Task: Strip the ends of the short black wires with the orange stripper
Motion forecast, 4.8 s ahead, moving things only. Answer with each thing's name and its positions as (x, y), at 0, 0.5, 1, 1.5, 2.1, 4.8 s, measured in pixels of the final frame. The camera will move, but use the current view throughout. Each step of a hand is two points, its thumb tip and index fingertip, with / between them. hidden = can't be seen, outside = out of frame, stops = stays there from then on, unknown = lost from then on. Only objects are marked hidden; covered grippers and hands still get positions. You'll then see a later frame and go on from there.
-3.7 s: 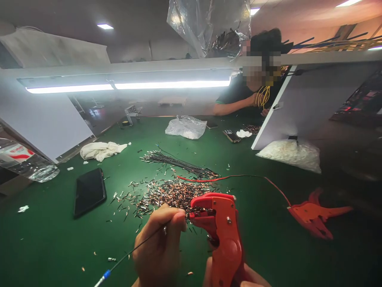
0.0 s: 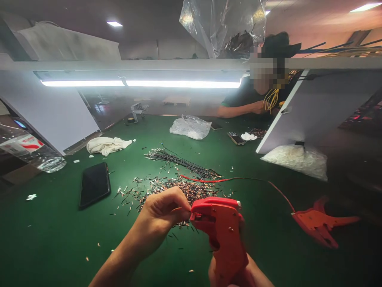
orange wire stripper: hidden hidden hidden (237, 208) (227, 222) hidden
left hand: (191, 212)/(188, 220) (198, 209)/(193, 218) (183, 198)/(185, 204) (178, 199)/(186, 203) (181, 198)/(185, 206) (180, 199)/(190, 206)

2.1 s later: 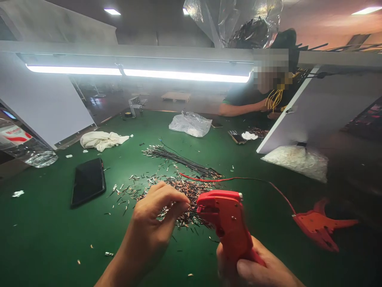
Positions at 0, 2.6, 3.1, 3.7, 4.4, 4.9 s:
orange wire stripper: (231, 226) hidden hidden (246, 204) (216, 225) (215, 223)
left hand: (182, 200)/(187, 210) (181, 201)/(192, 210) (184, 203)/(189, 213) (178, 198)/(184, 203) (194, 212)/(204, 220) (211, 231)/(214, 237)

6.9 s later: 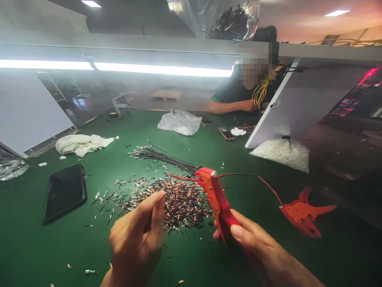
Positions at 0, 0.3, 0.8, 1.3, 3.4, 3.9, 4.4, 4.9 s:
orange wire stripper: (219, 203) (202, 225) (217, 211) (209, 223) hidden hidden (230, 207) (228, 213)
left hand: (158, 201)/(162, 197) (168, 207)/(173, 208) (182, 218)/(186, 225) (185, 223)/(191, 230) (207, 240)/(198, 258) (208, 233)/(207, 230) (209, 249)/(194, 269) (206, 243)/(214, 254)
right hand: (229, 225)/(214, 229) (225, 251)/(195, 246) (224, 255)/(206, 230) (209, 262)/(197, 238) unknown

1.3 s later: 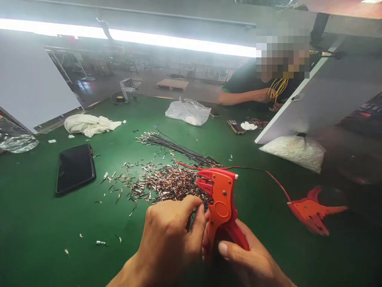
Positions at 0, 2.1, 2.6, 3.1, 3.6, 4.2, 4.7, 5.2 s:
orange wire stripper: (221, 209) hidden hidden (243, 196) (239, 201) (249, 219) (245, 217) (242, 216)
short black wire with blue-sleeved terminal: hidden hidden hidden (210, 221) (206, 217) (168, 167) (174, 168) (173, 172)
left hand: (197, 206)/(202, 213) (216, 224)/(207, 240) (221, 217)/(218, 215) (221, 232)/(203, 250) (218, 227)/(225, 238) (188, 164)/(178, 184) (188, 170)/(183, 191) (190, 176)/(182, 203)

